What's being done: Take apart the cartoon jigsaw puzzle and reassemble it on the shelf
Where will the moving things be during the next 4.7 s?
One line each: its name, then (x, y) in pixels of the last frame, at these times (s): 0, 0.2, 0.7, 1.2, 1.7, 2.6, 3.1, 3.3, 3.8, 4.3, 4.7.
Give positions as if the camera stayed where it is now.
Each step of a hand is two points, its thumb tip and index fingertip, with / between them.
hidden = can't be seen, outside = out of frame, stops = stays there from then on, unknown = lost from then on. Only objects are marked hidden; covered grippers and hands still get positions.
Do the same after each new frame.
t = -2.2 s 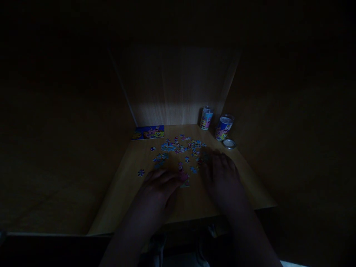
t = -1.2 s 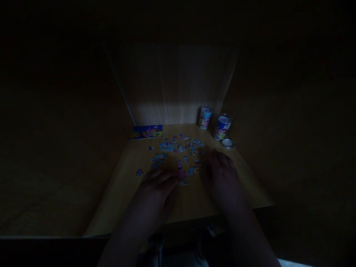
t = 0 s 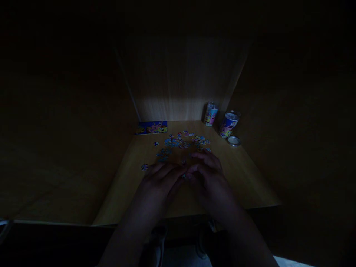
left hand: (182, 181)/(189, 170) (180, 182)/(191, 171) (182, 184)/(190, 173) (181, 183)/(187, 176) (178, 181)/(182, 177) (176, 182)/(185, 180) (178, 182)/(188, 178) (179, 180)/(189, 176) (177, 179)/(183, 184) (175, 181)/(182, 185) (173, 183)/(178, 188)
right hand: (192, 173)/(189, 175) (191, 174)/(189, 175) (190, 173)/(187, 175) (189, 173)/(186, 173) (195, 178)/(185, 177) (193, 178)/(185, 178) (196, 174)/(188, 173) (216, 165)/(209, 160) (209, 166)/(204, 163) (207, 168)/(201, 165) (208, 169)/(201, 158)

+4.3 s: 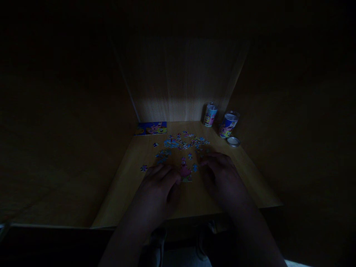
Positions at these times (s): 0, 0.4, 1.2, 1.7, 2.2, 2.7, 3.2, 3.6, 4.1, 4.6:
light blue jigsaw piece: (195, 168) (195, 168) (194, 169) (199, 164) (203, 163) stops
left hand: (175, 182)/(182, 187) (172, 184)/(177, 189) (173, 184)/(175, 187) (185, 195)/(191, 196) (255, 263)/(238, 261) (219, 242)/(215, 247) (153, 185)/(155, 191) (127, 173)/(126, 177) (125, 175)/(128, 176) (128, 179)/(133, 184)
right hand: (207, 169)/(201, 166) (208, 170)/(201, 159) (204, 174)/(195, 168) (206, 171)/(198, 160) (211, 166)/(208, 161) (216, 166)/(212, 161) (228, 164)/(224, 158) (225, 163)/(221, 159) (224, 163)/(220, 159) (223, 163)/(218, 159)

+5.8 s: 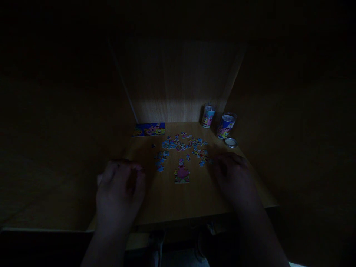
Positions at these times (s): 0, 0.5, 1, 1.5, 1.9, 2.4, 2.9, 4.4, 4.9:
left hand: (138, 170)/(140, 172) (138, 170)/(141, 171) (134, 172)/(134, 175) (132, 174)/(133, 178) (134, 174)/(134, 180) (138, 170)/(134, 184) (135, 173)/(136, 176) (134, 175)/(135, 181) (138, 176)/(138, 181)
right hand: (218, 164)/(214, 160) (218, 164)/(214, 161) (217, 164)/(214, 160) (217, 164)/(214, 160) (217, 164)/(213, 161) (217, 164)/(213, 161) (217, 164)/(213, 161) (192, 140)/(190, 141) (193, 140)/(194, 139)

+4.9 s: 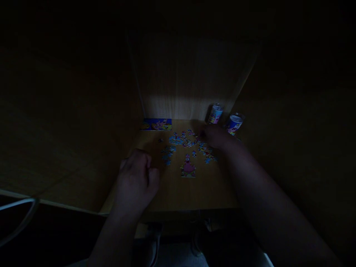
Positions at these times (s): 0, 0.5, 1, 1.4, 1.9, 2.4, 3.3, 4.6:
pink patterned jigsaw piece: (199, 137) (183, 158) (184, 162) stops
left hand: (148, 166)/(149, 171) (165, 176)/(168, 180) (177, 181)/(188, 175) (177, 181)/(187, 177) (177, 181)/(187, 177) (177, 180)/(184, 178) (140, 160)/(137, 160) (140, 161)/(137, 173)
right hand: (199, 138)/(200, 137) (184, 159)/(183, 158) (183, 162)/(183, 161) (184, 163)/(182, 161) (186, 164)/(184, 163) (187, 148)/(186, 148) (209, 124)/(212, 128) (204, 128)/(205, 129)

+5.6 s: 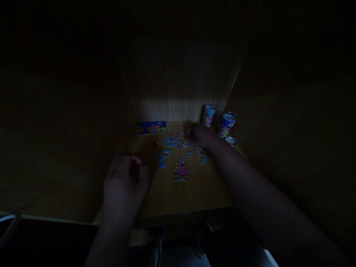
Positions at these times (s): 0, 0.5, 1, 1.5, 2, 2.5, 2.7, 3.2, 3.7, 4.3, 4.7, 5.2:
pink jigsaw piece: (186, 134) (182, 131) (182, 157) (182, 162) (182, 163) stops
left hand: (141, 165)/(140, 165) (164, 180)/(171, 179) (173, 182)/(185, 175) (173, 181)/(186, 173) (172, 182)/(186, 173) (160, 175)/(164, 174) (143, 165)/(145, 166) (132, 164)/(133, 164) (131, 165)/(128, 165) (131, 167)/(130, 173) stops
right hand: (186, 138)/(187, 138) (183, 134)/(181, 131) (182, 158)/(183, 156) (183, 167)/(181, 163) (183, 166)/(182, 163) (189, 124)/(193, 130) (195, 117)/(197, 126) (199, 111)/(200, 124) stops

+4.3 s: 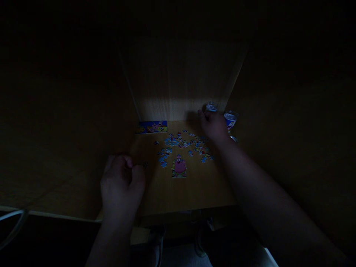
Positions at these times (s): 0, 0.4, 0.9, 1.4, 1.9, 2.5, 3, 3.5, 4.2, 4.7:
left hand: (134, 165)/(132, 171) (134, 165)/(132, 169) (134, 167)/(134, 171) (137, 165)/(134, 173) (136, 166)/(135, 170) (141, 164)/(138, 167) (142, 164)/(141, 165) (142, 162)/(143, 165) (143, 160)/(141, 164) (141, 161)/(140, 163)
right hand: (198, 111)/(201, 124) (199, 111)/(200, 123) (198, 111)/(200, 124) (198, 112)/(200, 124) (197, 112)/(199, 124) (197, 113)/(199, 124) (197, 113)/(198, 124) (196, 113)/(198, 125) (196, 114)/(198, 125) (202, 130)/(206, 130)

